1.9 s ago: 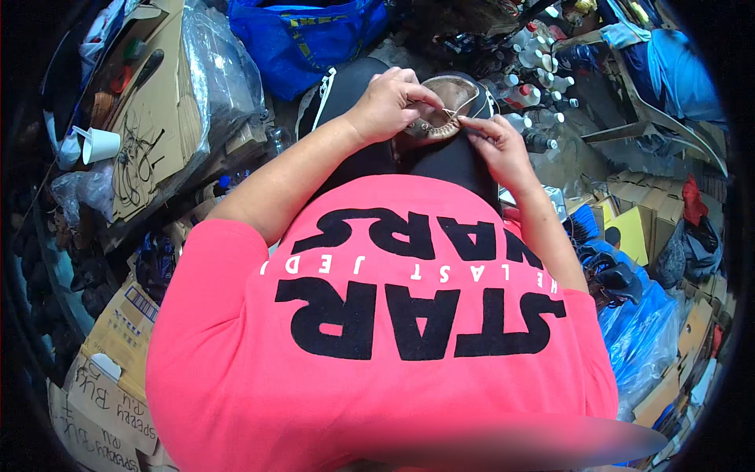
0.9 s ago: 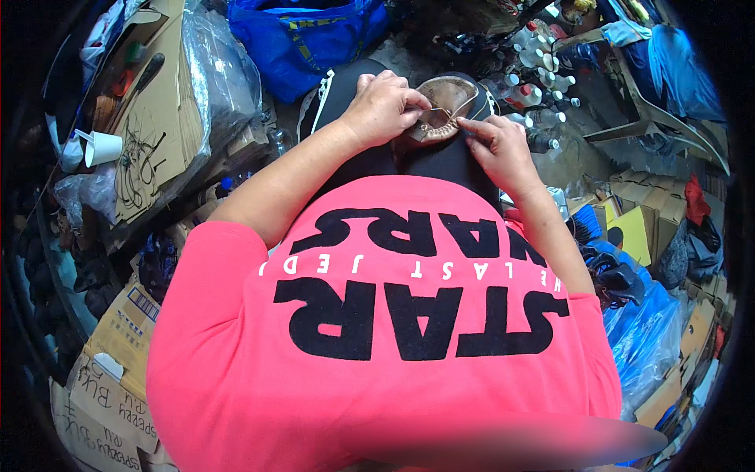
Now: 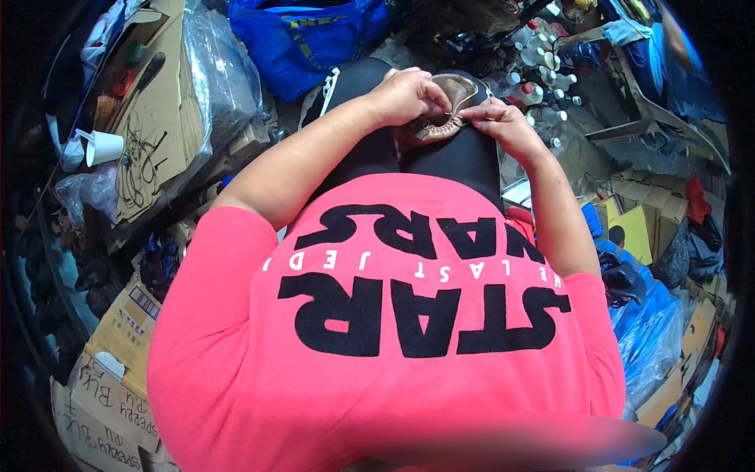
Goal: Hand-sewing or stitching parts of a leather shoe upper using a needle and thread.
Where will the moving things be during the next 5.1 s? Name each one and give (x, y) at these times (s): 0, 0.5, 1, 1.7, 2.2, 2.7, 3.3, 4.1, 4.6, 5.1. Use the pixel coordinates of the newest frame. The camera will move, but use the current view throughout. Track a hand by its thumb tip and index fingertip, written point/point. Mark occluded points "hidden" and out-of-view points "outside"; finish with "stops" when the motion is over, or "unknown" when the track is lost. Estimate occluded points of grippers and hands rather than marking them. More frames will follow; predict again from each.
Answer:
tan stitching thread: (465, 100) (462, 97) (459, 111) (460, 100) (461, 104) (461, 115) (449, 113) (466, 97) (455, 113) (462, 98)
metal sewing needle: (452, 111) (456, 112) (471, 118) hidden hidden hidden hidden hidden hidden hidden
left hand: (435, 112)/(444, 111) (436, 115)/(439, 105) (427, 108)/(426, 103) (433, 112)/(437, 107) (453, 84)/(450, 87) (103, 80)/(99, 76) (323, 78)/(326, 75) (452, 111)/(454, 106) (436, 115)/(454, 111) (446, 101)/(457, 89)
right hand: (474, 124)/(461, 114) (464, 121)/(460, 110) (479, 128)/(481, 123) (474, 118)/(473, 114) (507, 64)/(495, 64) (628, 186)/(630, 179) (535, 138)/(529, 145) (471, 123)/(467, 116) (475, 123)/(463, 120) (473, 118)/(467, 110)

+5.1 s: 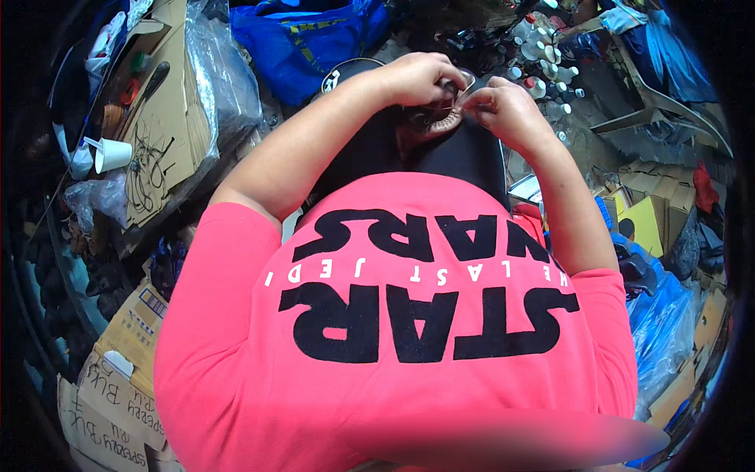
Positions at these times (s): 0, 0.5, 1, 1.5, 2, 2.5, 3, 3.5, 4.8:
brown leather shoe upper: (433, 117) (435, 114) (432, 115) (433, 106) (420, 106) (420, 106) (444, 106) (431, 102) (403, 109)
tan stitching thread: (464, 94) (460, 106) (455, 113) (453, 101) (446, 106) (445, 107) (361, 93) (361, 96) (433, 108)
left hand: (449, 97)/(459, 86) (445, 107)/(460, 105) (443, 109)/(461, 109) (426, 99)/(431, 70) (346, 18)/(355, 44) (292, 67)/(295, 41) (445, 140)/(441, 121) (439, 143)/(428, 127) (419, 91)/(424, 80)
right hand: (476, 113)/(469, 106) (480, 122)/(465, 110) (479, 116)/(465, 111) (470, 104)/(470, 105) (524, 66)/(517, 85) (538, 124)/(542, 105) (458, 98)/(467, 91) (451, 100)/(462, 98) (455, 109)/(448, 100)

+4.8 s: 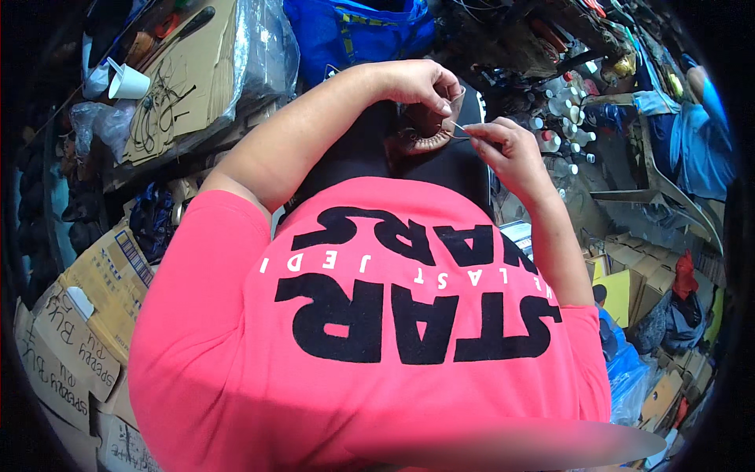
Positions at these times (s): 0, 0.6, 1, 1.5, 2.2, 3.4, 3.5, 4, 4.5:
tan stitching thread: (455, 136) (453, 111) (459, 111) (461, 107) (454, 109) (456, 111) (458, 111) (451, 109) (449, 121)
metal sewing needle: (459, 126) (451, 126) (457, 124) (456, 123) (447, 122) (451, 124) (450, 123) (441, 121) (432, 119)
metal sewing needle: hidden hidden hidden hidden hidden (441, 122) (442, 122) (449, 121) (463, 124)
left hand: (446, 115)/(453, 106) (442, 116)/(456, 109) (439, 121)/(461, 107) (440, 119)/(462, 105) (404, 108)/(426, 102) (422, 117)/(432, 115) (428, 118)/(437, 116) (431, 125)/(436, 115) (424, 120)/(422, 115)
right hand: (476, 143)/(471, 132) (470, 132)/(463, 121) (472, 132)/(462, 124) (470, 131)/(462, 123) (465, 140)/(457, 127) (473, 132)/(459, 121) (471, 133)/(457, 122) (459, 129)/(455, 120) (467, 131)/(470, 125)

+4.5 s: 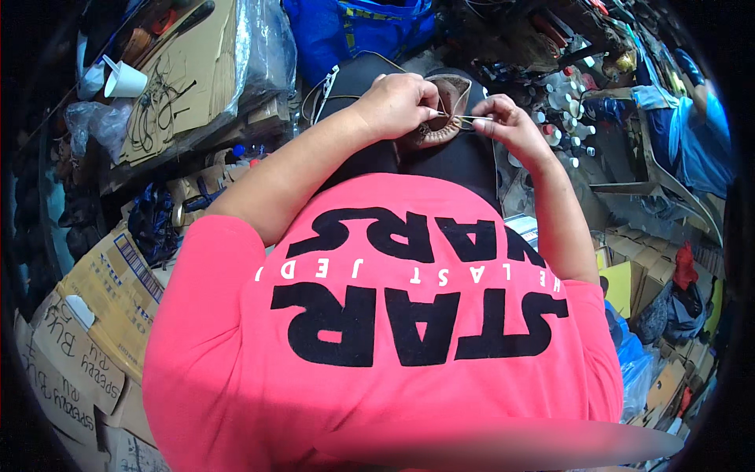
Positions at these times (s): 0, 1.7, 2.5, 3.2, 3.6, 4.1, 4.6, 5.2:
tan stitching thread: (457, 116) (453, 111) (446, 114) (440, 116) (463, 118) (463, 100) (467, 111) (461, 104)
left hand: (432, 114)/(430, 109) (419, 113)/(420, 114) (206, 74)/(206, 67) (354, 103)/(349, 105) (445, 110)/(452, 84) (451, 116)/(452, 111) (443, 120)/(458, 116) (445, 102)/(457, 87)
right hand: (475, 125)/(477, 119) (486, 124)/(481, 122) (569, 156)/(564, 145) (495, 129)/(498, 139) (490, 118)/(483, 109) (471, 121)/(471, 115) (477, 135)/(467, 126) (464, 120)/(462, 115)

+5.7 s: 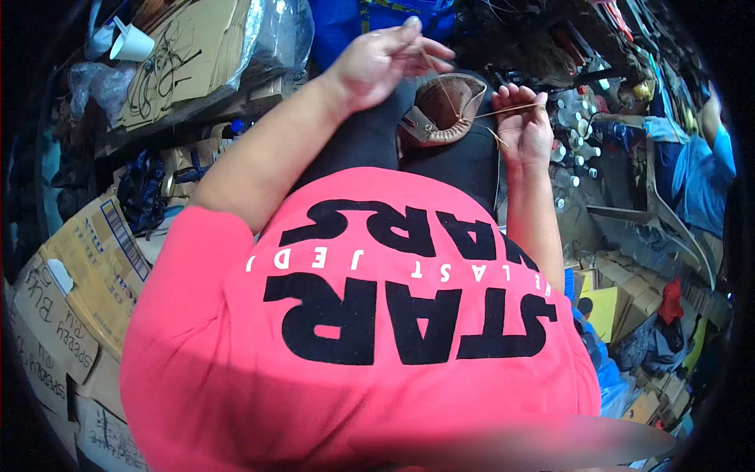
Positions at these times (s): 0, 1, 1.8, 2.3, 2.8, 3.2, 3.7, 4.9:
tan stitching thread: (466, 116) (480, 142) (456, 126) (457, 121) (460, 124) (459, 124) (463, 117) (459, 117)
metal sewing needle: hidden hidden (490, 128) (473, 122) (470, 121) (470, 121) (469, 119) (462, 121)
left hand: (412, 16)/(410, 50) (438, 145)/(435, 130) (467, 113)/(470, 101) (457, 111)/(473, 111) (463, 114)/(474, 112) (457, 117)/(476, 114) (457, 116)/(478, 110) (411, 104)/(420, 98)
right hand: (540, 95)/(520, 94) (469, 109)/(480, 113) (506, 148)/(505, 144) (491, 135)/(484, 124) (490, 129)/(481, 120) (488, 130)/(478, 121) (483, 133)/(474, 120) (481, 146)/(471, 127)

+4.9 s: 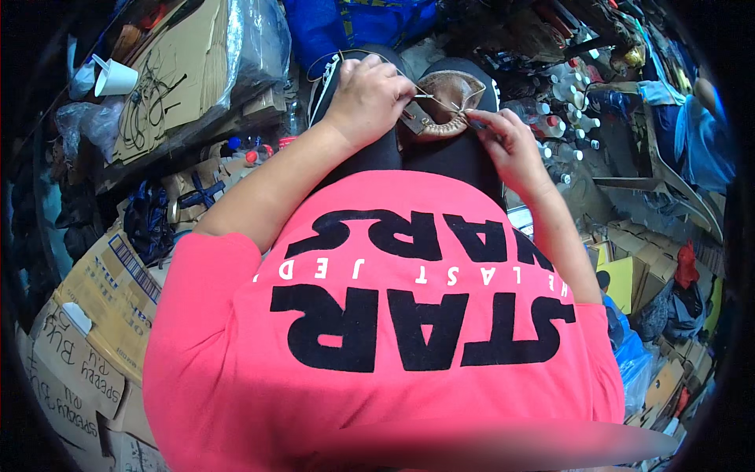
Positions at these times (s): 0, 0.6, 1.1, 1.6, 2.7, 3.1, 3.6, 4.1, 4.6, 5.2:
tan stitching thread: (458, 107) (466, 105) (466, 99) (467, 96) (457, 109) (466, 122) (446, 105) (443, 104) (446, 103) (473, 87)
metal sewing needle: (423, 96) (453, 109) hidden hidden hidden hidden hidden hidden hidden hidden
left hand: (408, 100)/(416, 93) (435, 108)/(442, 102) (440, 109)/(450, 101) (453, 114)/(452, 105) (420, 104)/(424, 101) (478, 96)/(467, 111) (334, 103)/(324, 94) (282, 74)/(280, 37) (327, 71)/(326, 72) (460, 108)/(462, 102)
right hand: (484, 135)/(471, 116) (499, 123)/(473, 110) (488, 127)/(472, 110) (469, 117)/(470, 112) (491, 115)/(482, 110) (495, 47)/(477, 58) (532, 149)/(518, 143) (552, 150)/(551, 120) (534, 121)/(527, 120) (482, 115)/(478, 107)

